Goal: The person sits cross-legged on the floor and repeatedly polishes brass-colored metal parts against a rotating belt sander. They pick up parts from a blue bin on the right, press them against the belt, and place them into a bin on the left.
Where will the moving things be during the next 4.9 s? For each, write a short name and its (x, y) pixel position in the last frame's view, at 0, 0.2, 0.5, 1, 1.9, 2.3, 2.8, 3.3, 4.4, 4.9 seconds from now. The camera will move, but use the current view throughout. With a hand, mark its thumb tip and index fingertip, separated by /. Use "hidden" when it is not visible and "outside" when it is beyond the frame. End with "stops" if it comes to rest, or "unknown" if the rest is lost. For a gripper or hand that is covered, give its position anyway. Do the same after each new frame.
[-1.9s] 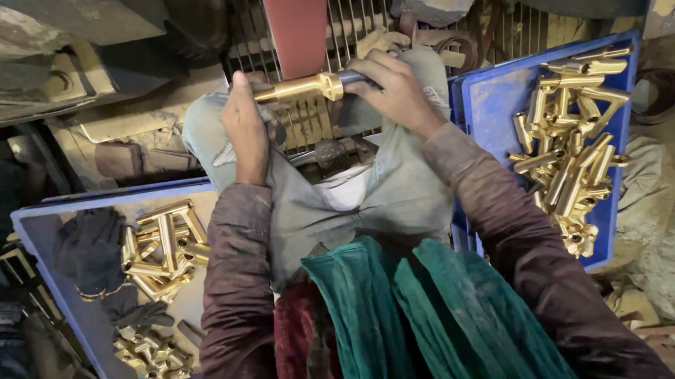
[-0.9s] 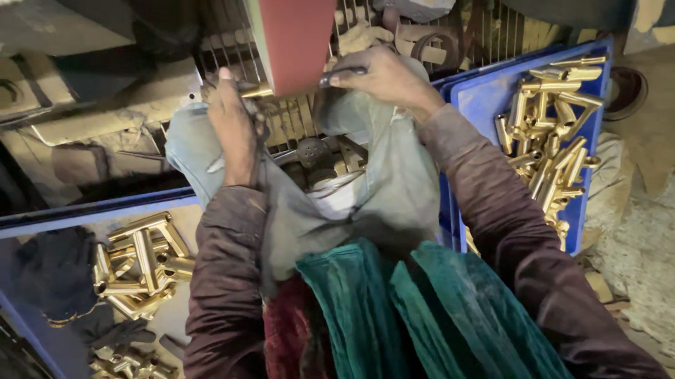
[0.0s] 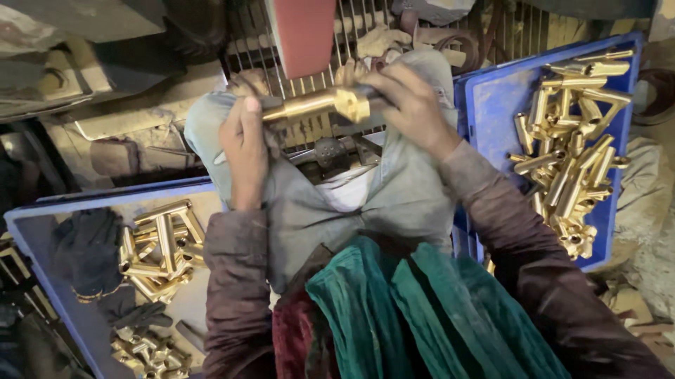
brass lever handle: (320, 103) (309, 86) (293, 86) (293, 89) (307, 85) (277, 90) (316, 86) (319, 84) (304, 88) (303, 134)
dark metal holding rod: (380, 96) (360, 75) (348, 67) (343, 80) (354, 75) (358, 78) (372, 84) (368, 76) (354, 81) (356, 155)
dark worn grip pad: (270, 114) (269, 108) (267, 109) hidden hidden hidden hidden hidden (262, 105) (240, 91)
left hand: (250, 101)/(272, 113) (248, 83)/(267, 92) (238, 75)/(264, 81) (240, 72)/(265, 84) (249, 68)/(269, 96) (249, 73)/(248, 83) (246, 66)/(277, 89) (254, 61)/(276, 89) (238, 78)/(267, 87) (248, 97)/(254, 124)
right hand: (365, 104)/(367, 78) (354, 86)/(354, 66) (344, 78)/(345, 61) (349, 72)/(362, 85) (358, 86)/(361, 62) (355, 88)/(360, 60) (369, 98)/(373, 72) (365, 88)/(370, 63) (358, 95)/(358, 70) (339, 165)/(345, 148)

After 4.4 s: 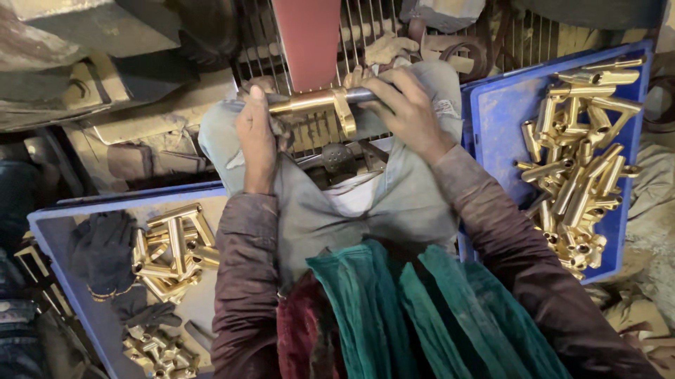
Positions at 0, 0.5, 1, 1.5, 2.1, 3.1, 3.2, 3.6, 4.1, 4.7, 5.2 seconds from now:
brass lever handle: (314, 101) (312, 144) (307, 179) (310, 179) (323, 179) (345, 192) (343, 187) (340, 197) (345, 188) (343, 149) (340, 105)
dark metal holding rod: (362, 95) (362, 165) (361, 195) (357, 224) (363, 231) (364, 236) (364, 228) (364, 233) (372, 223) (384, 177) (372, 112)
dark worn grip pad: (274, 116) (254, 103) (256, 144) (257, 191) hidden hidden hidden hidden hidden hidden hidden
left hand: (253, 91)/(280, 99) (261, 109)/(266, 134) (250, 136)/(255, 162) (270, 207)/(254, 182) (324, 216)/(312, 192) (326, 226)/(325, 199) (325, 225)/(325, 199) (322, 232)/(320, 207) (331, 229)/(327, 209) (356, 196)/(352, 179) (352, 142)/(349, 126)
right hand: (365, 107)/(366, 85) (346, 173)/(352, 158) (347, 205)/(349, 195) (356, 215)/(347, 231) (358, 214)/(353, 234) (348, 253)/(343, 257) (346, 244)/(341, 245) (337, 237)/(339, 234) (352, 230)/(354, 228) (361, 187)/(357, 172) (350, 122)/(349, 117)

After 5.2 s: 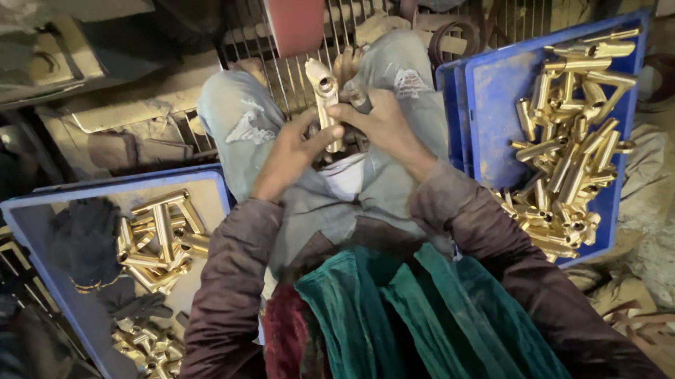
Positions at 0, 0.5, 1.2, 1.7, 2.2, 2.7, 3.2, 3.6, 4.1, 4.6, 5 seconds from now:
brass lever handle: (325, 95) (317, 85) (328, 82) (351, 145) (346, 158) (286, 157) (186, 216) (256, 173) (290, 158) (311, 156) (315, 156)
dark metal holding rod: (359, 101) (347, 85) (355, 79) (385, 170) (379, 180) (375, 155) (363, 155) (359, 161) (352, 193) (358, 183) (365, 189)
left hand: (338, 134)/(335, 116) (334, 111)/(334, 101) (338, 110)/(338, 94) (340, 188)/(340, 164) (332, 200)/(333, 177) (291, 198)/(281, 175) (227, 236)/(211, 229) (277, 208)/(264, 193) (304, 195)/(295, 175) (320, 201)/(312, 176) (206, 175)/(245, 163)
right hand: (336, 112)/(335, 107) (326, 96)/(327, 95) (332, 93)/(331, 87) (355, 181)/(354, 149) (347, 196)/(341, 169) (352, 165)/(348, 157) (343, 166)/(341, 165) (341, 169)/(343, 163) (340, 201)/(347, 173) (352, 187)/(340, 188) (353, 194)/(345, 193)

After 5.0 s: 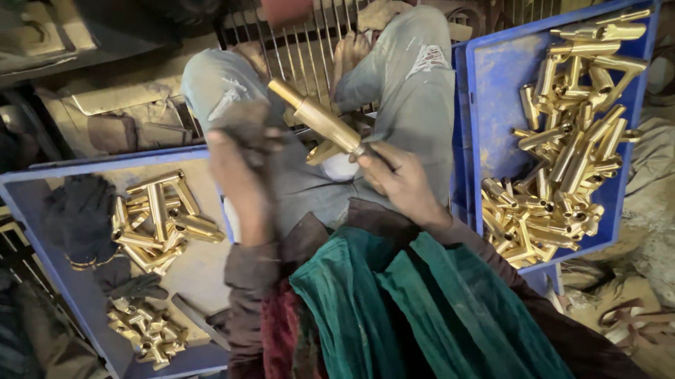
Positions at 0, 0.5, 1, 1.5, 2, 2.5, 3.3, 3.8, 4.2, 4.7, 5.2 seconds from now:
brass lever handle: (323, 122) (313, 135) (321, 138) (309, 78) (301, 50) (317, 58) (298, 52) (292, 55) (292, 76) (291, 58) (282, 40)
dark metal holding rod: (374, 157) (359, 176) (377, 154) (367, 79) (357, 43) (357, 43) (353, 43) (349, 47) (366, 64) (362, 47) (348, 25)
dark worn grip pad: (251, 124) (318, 120) (293, 104) (267, 87) hidden hidden hidden hidden (247, 94) (241, 66) (243, 54)
left hand: (210, 134)/(251, 126) (273, 136)/(312, 128) (255, 101)/(277, 117) (238, 47)/(274, 67) (236, 29)/(264, 58) (236, 27)/(263, 61) (229, 25)/(255, 58) (224, 22)/(259, 51) (211, 73)/(244, 84) (212, 53)/(250, 67) (216, 30)/(239, 52)
right hand: (362, 162)/(354, 162) (356, 157)/(346, 184) (364, 155)/(359, 157) (373, 94)/(372, 63) (357, 59)/(360, 31) (360, 32)/(363, 49) (351, 57)/(354, 30) (352, 29)/(359, 60) (364, 79)/(362, 47) (360, 61)/(356, 39) (342, 33)/(338, 20)

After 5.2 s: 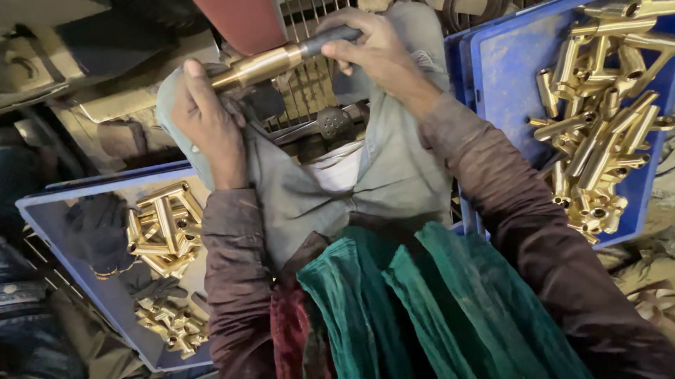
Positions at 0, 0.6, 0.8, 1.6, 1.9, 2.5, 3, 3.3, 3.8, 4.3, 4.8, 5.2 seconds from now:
brass lever handle: (262, 66) (270, 68) (268, 70) (279, 64) (276, 63) (278, 81) (275, 163) (281, 157) (297, 143) (300, 154) (165, 210) (159, 196)
dark metal holding rod: (330, 40) (324, 42) (338, 43) (330, 41) (341, 38) (344, 68) (329, 222) (326, 219) (350, 213) (344, 205) (324, 191) (321, 173)
dark worn grip pad: (221, 86) (224, 85) (227, 86) (230, 81) (235, 83) (226, 93) (229, 120) (238, 108) hidden hidden hidden hidden
left hand: (189, 68)/(218, 84) (193, 71)/(226, 79) (195, 68)/(227, 79) (201, 65)/(233, 74) (200, 61)/(232, 72) (185, 78)/(225, 93) (188, 99)/(226, 119) (199, 91)/(234, 106) (313, 188)/(293, 152) (295, 208)/(283, 188) (198, 218)/(205, 225) (204, 259)/(212, 273)
right hand: (324, 50)/(320, 35) (325, 18)/(332, 33) (334, 52)/(333, 37) (338, 26)/(340, 31) (333, 48)/(332, 28) (348, 62)/(347, 68) (320, 235)/(303, 218) (317, 233)/(305, 220) (345, 194)/(325, 209) (338, 191)/(332, 207) (316, 206)/(321, 186) (316, 187)/(313, 172)

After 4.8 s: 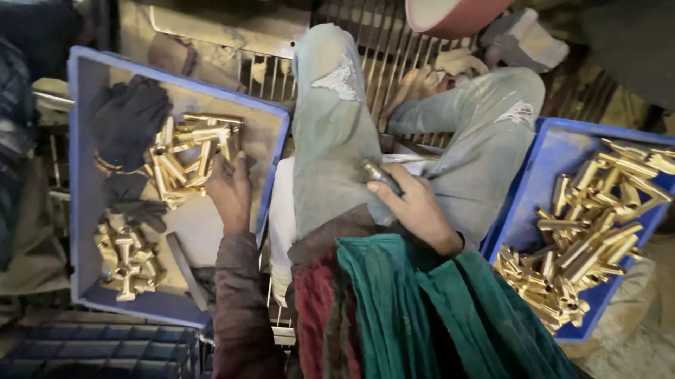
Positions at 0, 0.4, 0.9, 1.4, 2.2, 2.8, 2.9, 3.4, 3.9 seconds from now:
brass lever handle: (209, 135) (205, 121) hidden hidden hidden hidden hidden hidden hidden
dark metal holding rod: (381, 177) (385, 161) (467, 126) (540, 207) (594, 136) (646, 159) (636, 181) (433, 193) (402, 162)
brass lever handle: hidden hidden hidden hidden hidden (621, 147) (617, 155) (423, 153) (362, 125)
dark worn grip pad: hidden hidden (209, 133) (337, 70) (270, 67) (325, 73) (332, 71) (422, 113) (341, 76)
left hand: (242, 154)/(241, 165) (216, 199)/(213, 217) (193, 122)/(198, 127) (333, 56)/(328, 59) (259, 48)/(257, 55) (318, 51)/(315, 59) (322, 44)/(324, 54) (409, 119)/(407, 90) (313, 62)/(345, 67)
right hand: (370, 186)/(378, 172) (376, 170)/(375, 158) (449, 127)/(457, 121) (526, 201)/(531, 205) (579, 129)/(585, 132) (634, 145)/(644, 147) (627, 166)/(632, 166) (449, 176)/(435, 157) (393, 174)/(412, 152)

